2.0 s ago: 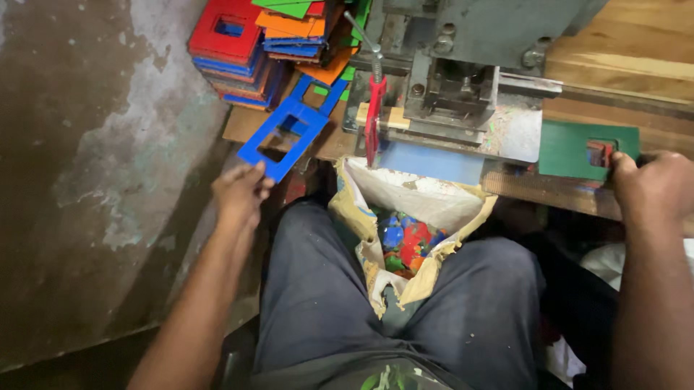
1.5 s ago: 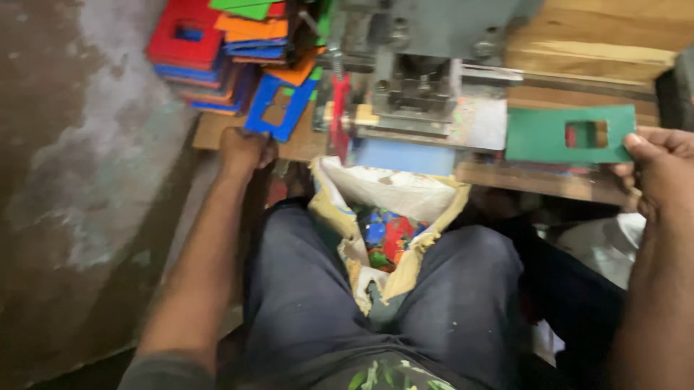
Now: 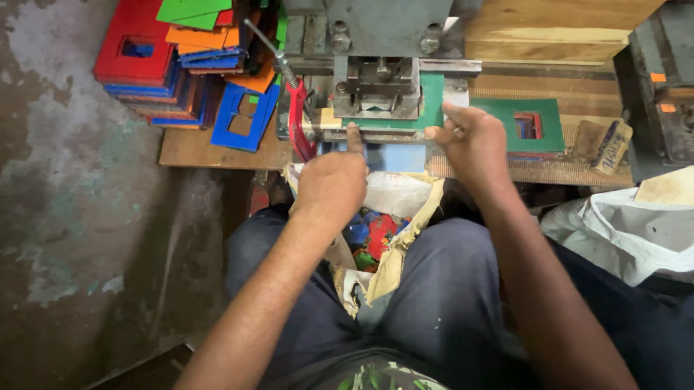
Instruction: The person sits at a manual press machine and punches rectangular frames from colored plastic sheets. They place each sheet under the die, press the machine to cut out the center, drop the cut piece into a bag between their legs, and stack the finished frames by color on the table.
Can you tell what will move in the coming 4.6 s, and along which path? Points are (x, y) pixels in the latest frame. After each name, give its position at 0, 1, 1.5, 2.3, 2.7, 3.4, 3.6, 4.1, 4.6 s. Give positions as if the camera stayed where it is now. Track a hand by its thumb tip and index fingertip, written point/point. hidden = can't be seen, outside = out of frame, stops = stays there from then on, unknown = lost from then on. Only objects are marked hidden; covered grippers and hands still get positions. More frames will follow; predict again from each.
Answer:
green plastic sheet: (393, 104) (393, 106) (394, 108) (392, 104) (392, 102) (416, 125) (421, 188) (219, 209) (241, 119)
left hand: (361, 169)/(351, 127) (360, 171)/(345, 127) (364, 178)/(344, 129) (334, 260)/(327, 241) (335, 259)/(328, 239) (341, 248)/(334, 227) (347, 235)/(349, 213) (186, 230)/(192, 228) (231, 143)/(235, 142)
right hand: (428, 132)/(447, 101) (426, 133)/(443, 109) (428, 134)/(448, 107) (432, 118)/(444, 101) (428, 117)/(435, 100) (461, 141)/(458, 131) (471, 190)/(463, 177) (549, 129)/(577, 138) (562, 116)/(574, 133)

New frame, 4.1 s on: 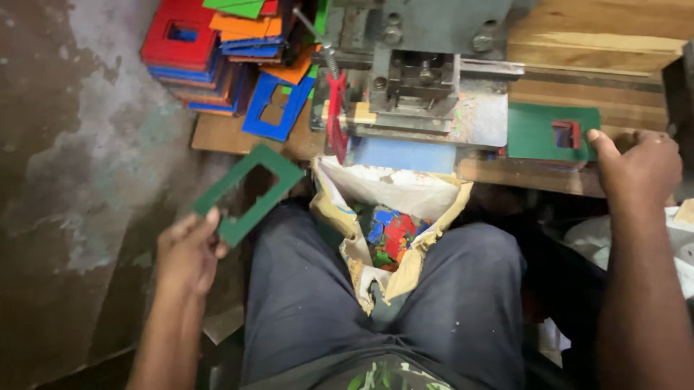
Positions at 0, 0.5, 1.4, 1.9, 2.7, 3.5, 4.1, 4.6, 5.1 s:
green plastic sheet: (248, 195) (273, 109) stops
green plastic sheet: (553, 132) (566, 126) (515, 106) (501, 105) (429, 106) stops
left hand: (215, 213)/(221, 212) (262, 132)/(265, 131) (442, 181)/(451, 122) (419, 173)/(439, 121) (378, 179)/(381, 121) (379, 179)/(383, 122) (366, 278)/(352, 274) (365, 280)/(351, 276) (366, 281)/(357, 272)
right hand: (588, 139)/(617, 151) (604, 127)/(615, 145) (552, 119)/(543, 123) (529, 115)/(540, 109) (472, 125)/(480, 106) (475, 124)/(480, 105) (480, 118)/(487, 103) stops

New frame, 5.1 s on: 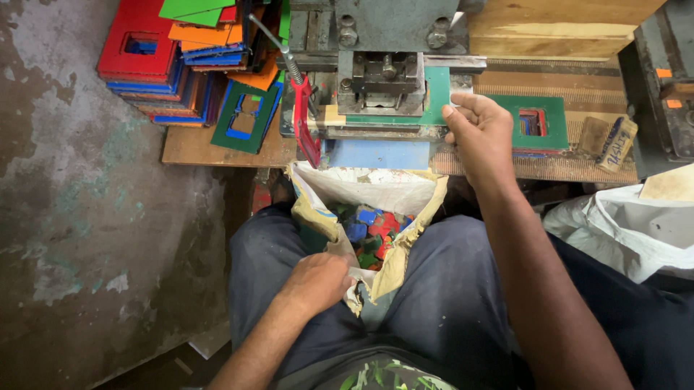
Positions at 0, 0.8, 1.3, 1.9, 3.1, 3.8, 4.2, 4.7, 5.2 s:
green plastic sheet: (398, 99) (398, 206) (222, 190) (243, 118) (244, 109) stops
green plastic sheet: (522, 122) (522, 122) (522, 122) (537, 115) (474, 104) (468, 101) stops
left hand: (353, 282)/(343, 274) (341, 225)/(348, 215) (183, 207)/(186, 208) (227, 135)/(224, 146) (367, 189)/(365, 158) (411, 170)/(422, 119) (414, 176)/(418, 122) (425, 178)/(420, 122) (429, 175)/(416, 119)
right hand: (445, 109)/(451, 96) (451, 203)/(443, 182) (550, 120)/(575, 132) (564, 114)/(586, 126) (522, 120)/(510, 107) (502, 127)/(511, 99) (493, 131)/(510, 102) (501, 135)/(511, 112) (496, 129)/(509, 115)

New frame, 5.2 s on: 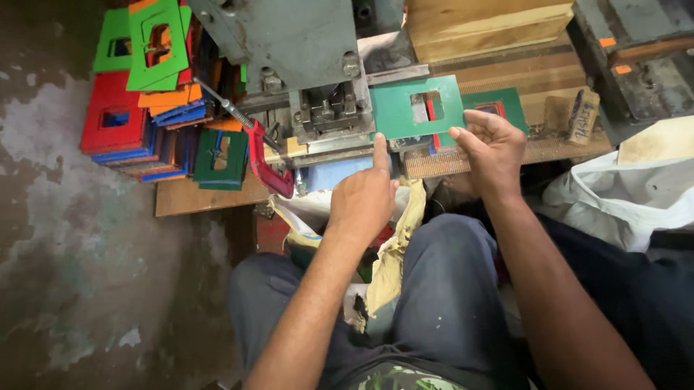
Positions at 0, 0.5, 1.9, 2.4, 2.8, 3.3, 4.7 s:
green plastic sheet: (418, 107) (415, 106) (351, 120) stops
left hand: (396, 185)/(373, 134) (396, 184)/(372, 134) (358, 182)/(309, 146) (358, 183)/(310, 147) (357, 183)/(310, 147) (354, 188)/(309, 148) (330, 260)/(314, 239)
right hand: (453, 129)/(464, 113) (453, 128)/(461, 112) (391, 137)/(402, 123) (389, 137)/(402, 123) (389, 138)/(400, 122) (393, 137)/(402, 121) (385, 119)/(389, 104)

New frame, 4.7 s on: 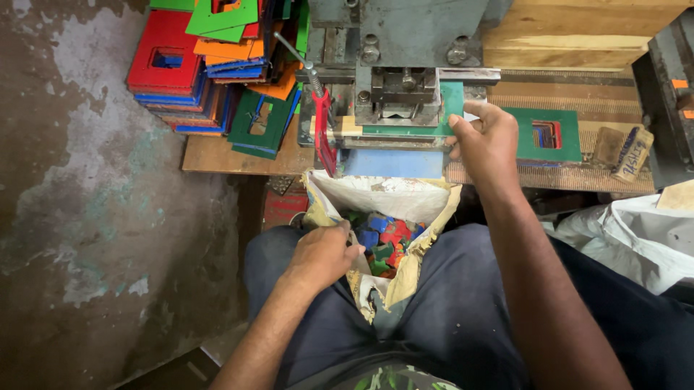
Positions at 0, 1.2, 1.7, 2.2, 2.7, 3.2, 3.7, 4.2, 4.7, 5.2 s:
green plastic sheet: (413, 112) (257, 128) (263, 116) stops
green plastic sheet: (534, 134) (534, 134) (538, 130) (559, 116) (488, 111) (427, 110) (417, 110) stops
left hand: (360, 248)/(345, 224) (239, 150)/(237, 158) (249, 136)/(249, 140) (290, 160)/(292, 166) (430, 177)/(437, 130) (377, 184)/(381, 129) (383, 185)/(371, 130) (384, 186)/(371, 130) (388, 187)/(372, 130) (368, 260)/(360, 226)
right hand: (451, 117)/(456, 102) (557, 138)/(593, 138) (566, 133)/(593, 148) (605, 135)/(605, 128) (516, 122)/(515, 114) (468, 139)/(479, 115) (455, 140)/(466, 117) (456, 139)/(466, 117) (455, 139)/(467, 118) (458, 129)/(468, 114)

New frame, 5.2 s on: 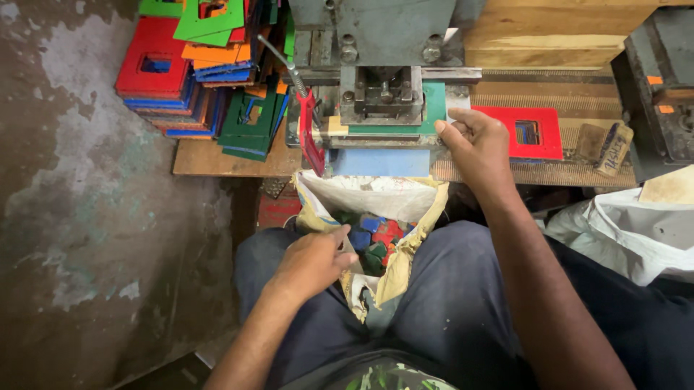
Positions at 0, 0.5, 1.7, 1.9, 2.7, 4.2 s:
green plastic sheet: (397, 110) (395, 109) (409, 199) (371, 214) (242, 121) (258, 109)
red plastic sheet: (516, 132) (516, 132) (516, 132) (516, 132) (522, 130) (462, 107)
left hand: (354, 256)/(347, 223) (349, 260)/(339, 243) (362, 225)/(367, 212) (330, 236)/(334, 232) (232, 143)/(229, 147) (406, 174)/(422, 129)
right hand: (439, 125)/(449, 112) (436, 119)/(443, 106) (465, 209)/(462, 182) (482, 187)/(483, 174) (554, 143)/(570, 151) (504, 122)/(496, 124)

